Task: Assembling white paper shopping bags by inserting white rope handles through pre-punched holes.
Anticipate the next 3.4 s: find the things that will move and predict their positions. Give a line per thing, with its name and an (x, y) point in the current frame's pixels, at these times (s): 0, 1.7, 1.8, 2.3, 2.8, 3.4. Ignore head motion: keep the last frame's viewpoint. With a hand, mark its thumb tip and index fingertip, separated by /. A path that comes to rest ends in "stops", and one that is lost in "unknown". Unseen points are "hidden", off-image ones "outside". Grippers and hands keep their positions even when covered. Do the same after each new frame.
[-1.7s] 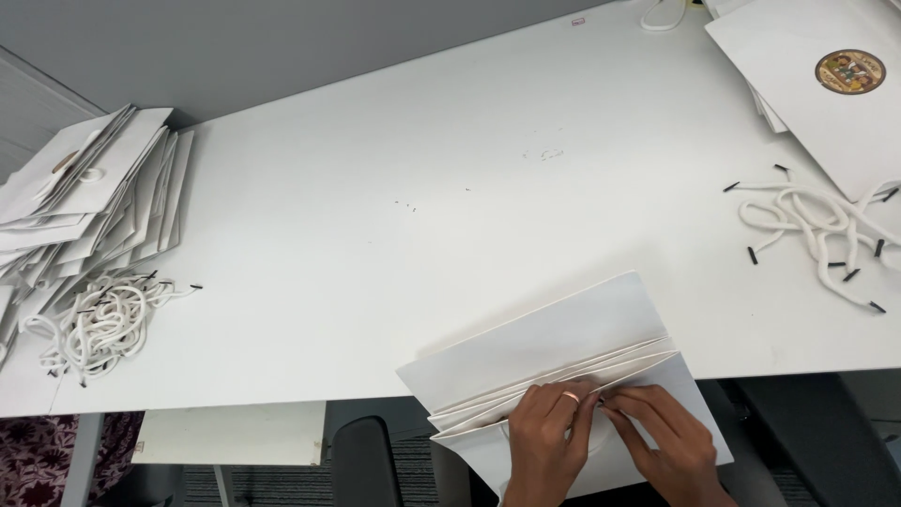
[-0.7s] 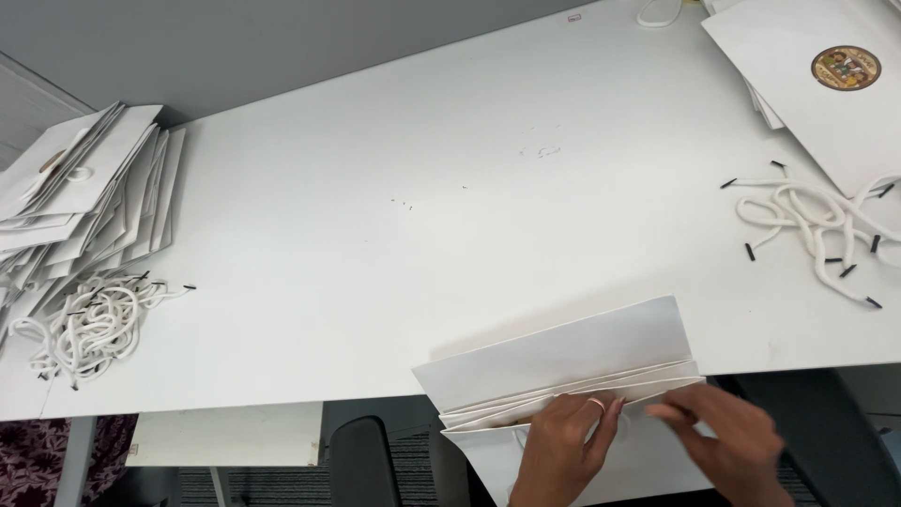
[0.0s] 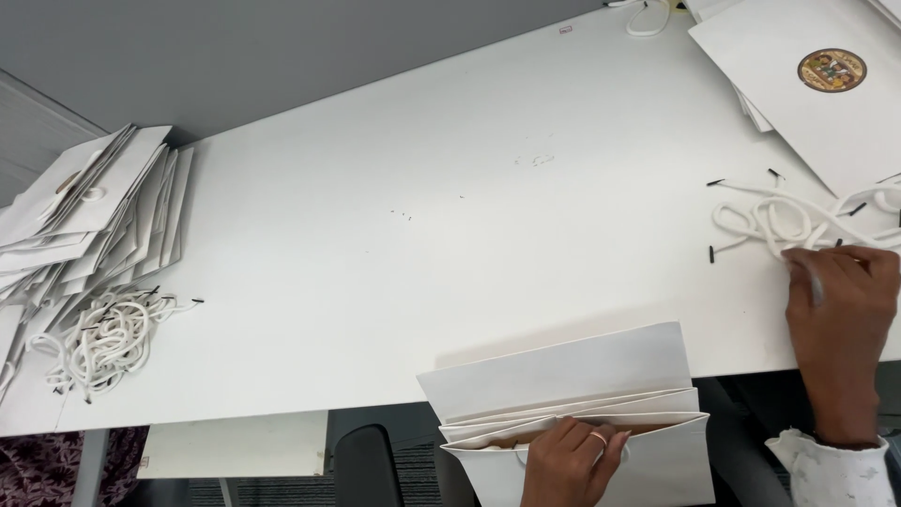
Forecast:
white rope handle with black tips: (802, 251) (727, 398) (702, 387) (666, 352) (671, 372) (671, 376)
left hand: (622, 438)/(608, 443) (606, 396)/(610, 387) (610, 391)/(603, 390) (621, 406)/(612, 413) (616, 422)/(614, 418) (609, 409)/(607, 416)
right hand: (799, 280)/(796, 273) (842, 378)/(837, 377) (816, 367)/(812, 369) (692, 391)/(697, 359) (640, 421)/(639, 402) (627, 424)/(628, 409)

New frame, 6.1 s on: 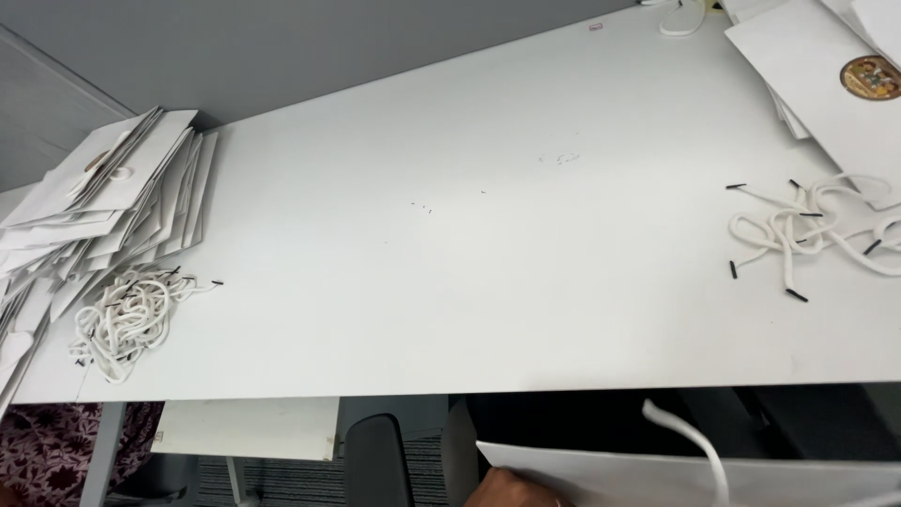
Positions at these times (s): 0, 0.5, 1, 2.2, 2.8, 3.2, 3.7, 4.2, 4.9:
white paper shopping bag: (676, 482) (669, 467) (667, 455) (631, 407) (614, 428) (628, 437) (637, 427) (629, 399) (638, 411)
white rope handle with black tips: hidden hidden (756, 402) hidden (692, 434) (705, 446) (723, 446) (708, 422) (718, 426)
left hand: (567, 499)/(563, 499) (576, 502)/(572, 505) outside/(582, 504) (558, 448)/(556, 452) (541, 442)/(533, 442) (537, 475)/(526, 470) (565, 477)/(551, 468) (541, 457)/(538, 446) (544, 454)/(536, 448)

